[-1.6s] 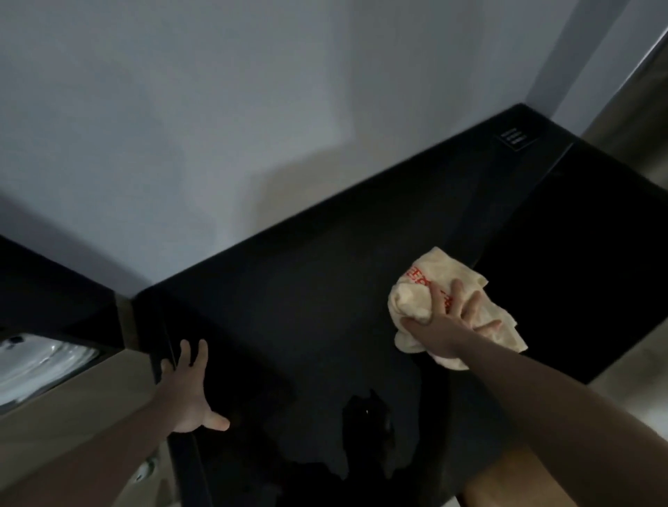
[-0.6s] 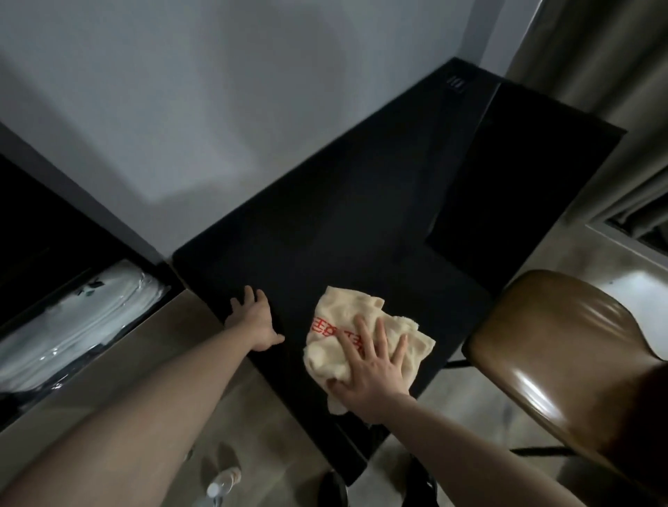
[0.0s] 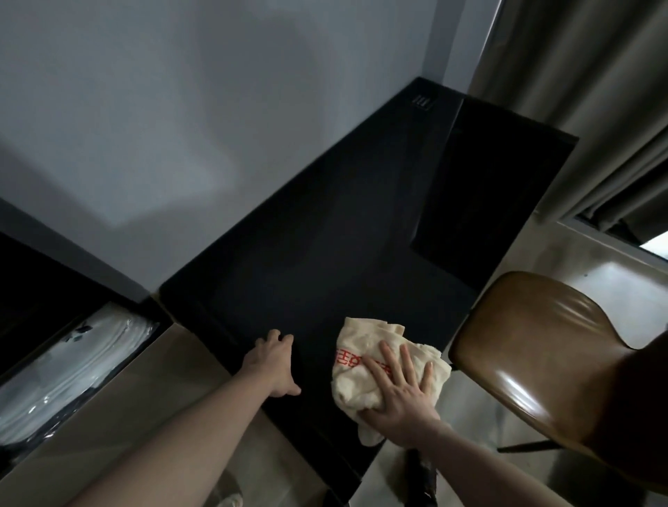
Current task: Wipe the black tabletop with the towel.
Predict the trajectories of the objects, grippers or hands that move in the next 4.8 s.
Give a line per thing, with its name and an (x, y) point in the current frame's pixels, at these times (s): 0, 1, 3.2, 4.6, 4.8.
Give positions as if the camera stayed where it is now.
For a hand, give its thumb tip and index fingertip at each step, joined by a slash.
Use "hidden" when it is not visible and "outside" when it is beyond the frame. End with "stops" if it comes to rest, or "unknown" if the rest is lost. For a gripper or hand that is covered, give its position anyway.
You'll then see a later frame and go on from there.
cream towel with red lettering: (384, 372) (483, 229) (464, 188) (324, 334) (321, 318)
left hand: (301, 386)/(289, 333) (424, 280)/(407, 236) (437, 216)/(423, 197) (354, 343)/(312, 315) (344, 321)/(308, 301)
right hand: (355, 408)/(364, 353) (455, 241)/(469, 217) (441, 199)/(451, 186) (418, 293)/(404, 263) (444, 282)/(435, 250)

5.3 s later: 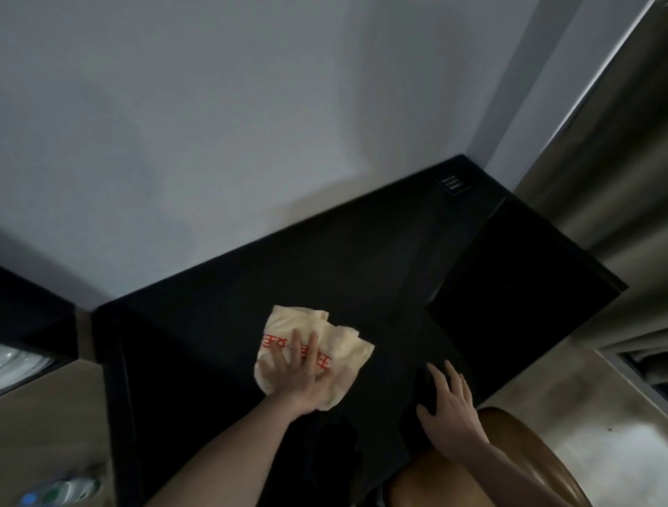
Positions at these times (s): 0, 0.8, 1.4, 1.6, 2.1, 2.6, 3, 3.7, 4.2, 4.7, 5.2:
cream towel with red lettering: (311, 353) (341, 340) (451, 263) (475, 243) (509, 205) (500, 205) (474, 216) (435, 239) (402, 307) (320, 392) outside
left hand: (345, 365)/(313, 331) (255, 366)/(256, 341) (377, 307)/(359, 265) (405, 284)/(369, 241) (409, 280)/(369, 234) (409, 278)/(369, 233) (409, 279)/(368, 234) (408, 283)/(366, 236) (326, 347)/(322, 292) (250, 402)/(253, 342) (161, 496)/(199, 433)
right hand: (419, 404)/(432, 361) (296, 355)/(324, 321) (410, 264)/(433, 250) (433, 244)/(457, 233) (464, 206)/(493, 200) (470, 209)/(488, 199) (448, 227)/(457, 210) (415, 257)/(423, 232) (373, 323)/(388, 293) (286, 429)/(302, 380) outside

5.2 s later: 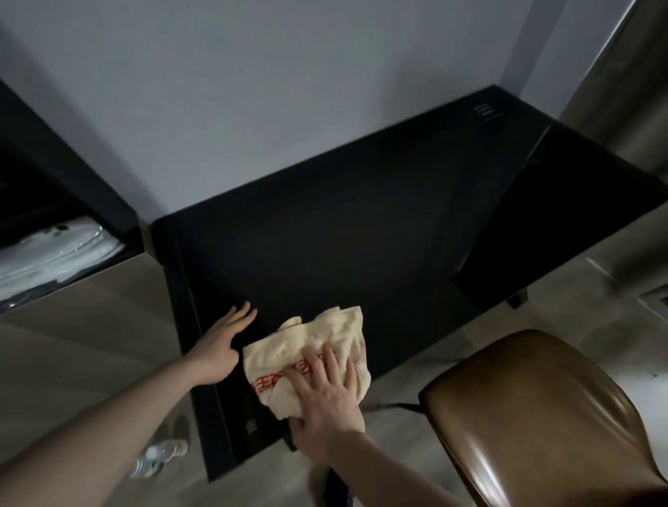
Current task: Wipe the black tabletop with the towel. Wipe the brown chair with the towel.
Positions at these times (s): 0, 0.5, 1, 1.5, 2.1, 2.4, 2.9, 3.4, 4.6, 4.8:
cream towel with red lettering: (308, 361) (395, 446) (547, 467) (529, 486) (484, 428) (483, 427) (462, 431) outside outside outside
left hand: (224, 350)/(253, 306) (305, 450)/(351, 416) (426, 461)/(448, 441) (454, 449)/(442, 415) (439, 422)/(423, 398) (438, 421)/(428, 410) (423, 440)/(421, 433) outside outside outside
right hand: (293, 414)/(285, 359) (419, 500)/(400, 454) (527, 503)/(527, 461) outside/(505, 475) (459, 438)/(469, 411) (461, 442)/(468, 414) (454, 460)/(448, 420) outside/(445, 492) outside outside

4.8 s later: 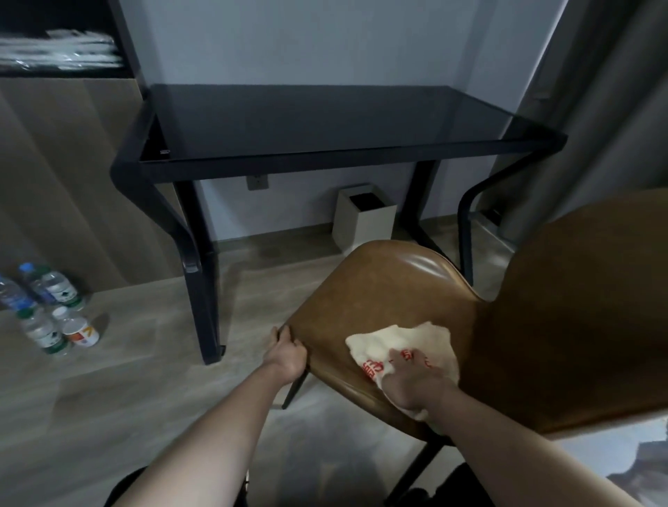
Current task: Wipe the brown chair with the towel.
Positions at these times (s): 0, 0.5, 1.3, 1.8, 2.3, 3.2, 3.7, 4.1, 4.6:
cream towel with red lettering: (405, 360) (334, 305) (401, 346) (377, 263) (377, 307) (435, 288) (418, 349) (418, 314) (412, 258)
left hand: (292, 337)/(282, 322) (310, 337)/(286, 319) (321, 335)/(306, 320) (341, 344)/(310, 313) (341, 342)/(309, 312) stops
right hand: (379, 366)/(394, 345) (318, 323)/(316, 301) (372, 355)/(384, 330) (355, 278)/(364, 257) (357, 326)/(365, 302) (404, 289)/(424, 275) (381, 353)/(409, 330) (378, 318)/(404, 296) (380, 263)/(398, 244)

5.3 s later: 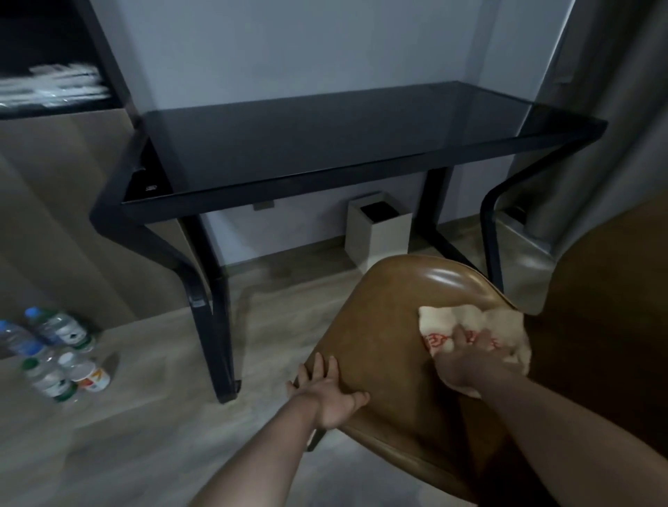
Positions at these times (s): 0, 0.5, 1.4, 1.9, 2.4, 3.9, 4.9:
cream towel with red lettering: (474, 339) (431, 347) (409, 374) (445, 334) (474, 335) (406, 402) (364, 329)
left hand: (369, 391)/(331, 352) (361, 383)/(331, 350) (340, 378)/(327, 357) (338, 378)/(327, 356) (337, 376)/(326, 356) (313, 383)/(298, 372) (311, 377)/(299, 364)
right hand: (432, 351)/(458, 323) (391, 361)/(412, 328) (388, 400)/(390, 365) (413, 347)/(436, 312) (445, 346)/(468, 320) (390, 418)/(389, 391) (349, 349)/(352, 316)

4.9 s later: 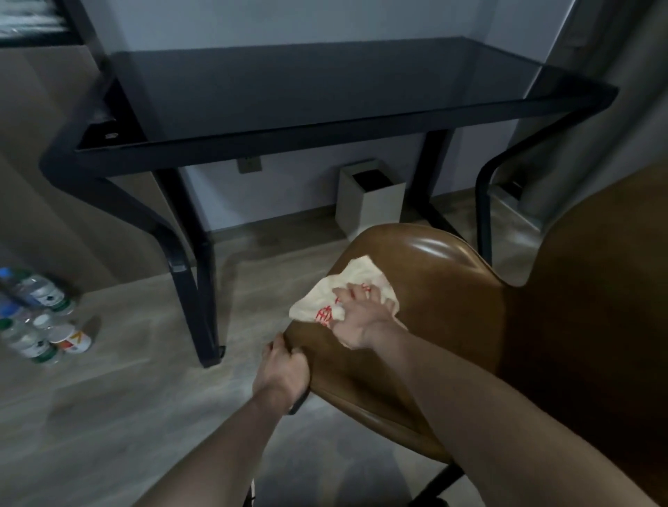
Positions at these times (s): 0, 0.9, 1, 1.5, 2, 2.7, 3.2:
cream towel with red lettering: (347, 299) (392, 386) (374, 358) (279, 306) outside outside outside
brown leather chair: (491, 329) (519, 334) (503, 320) (460, 310) (460, 310) (458, 309) (387, 279)
left hand: (290, 345)/(279, 332) (310, 342)/(317, 360) (297, 316)/(305, 332) (229, 221)/(241, 212) (350, 301)/(397, 259) (523, 305)/(514, 262) (307, 237)/(312, 220)
right hand: (330, 318)/(335, 285) (376, 406)/(390, 369) (358, 375)/(370, 342) (294, 333)/(295, 282) outside unknown

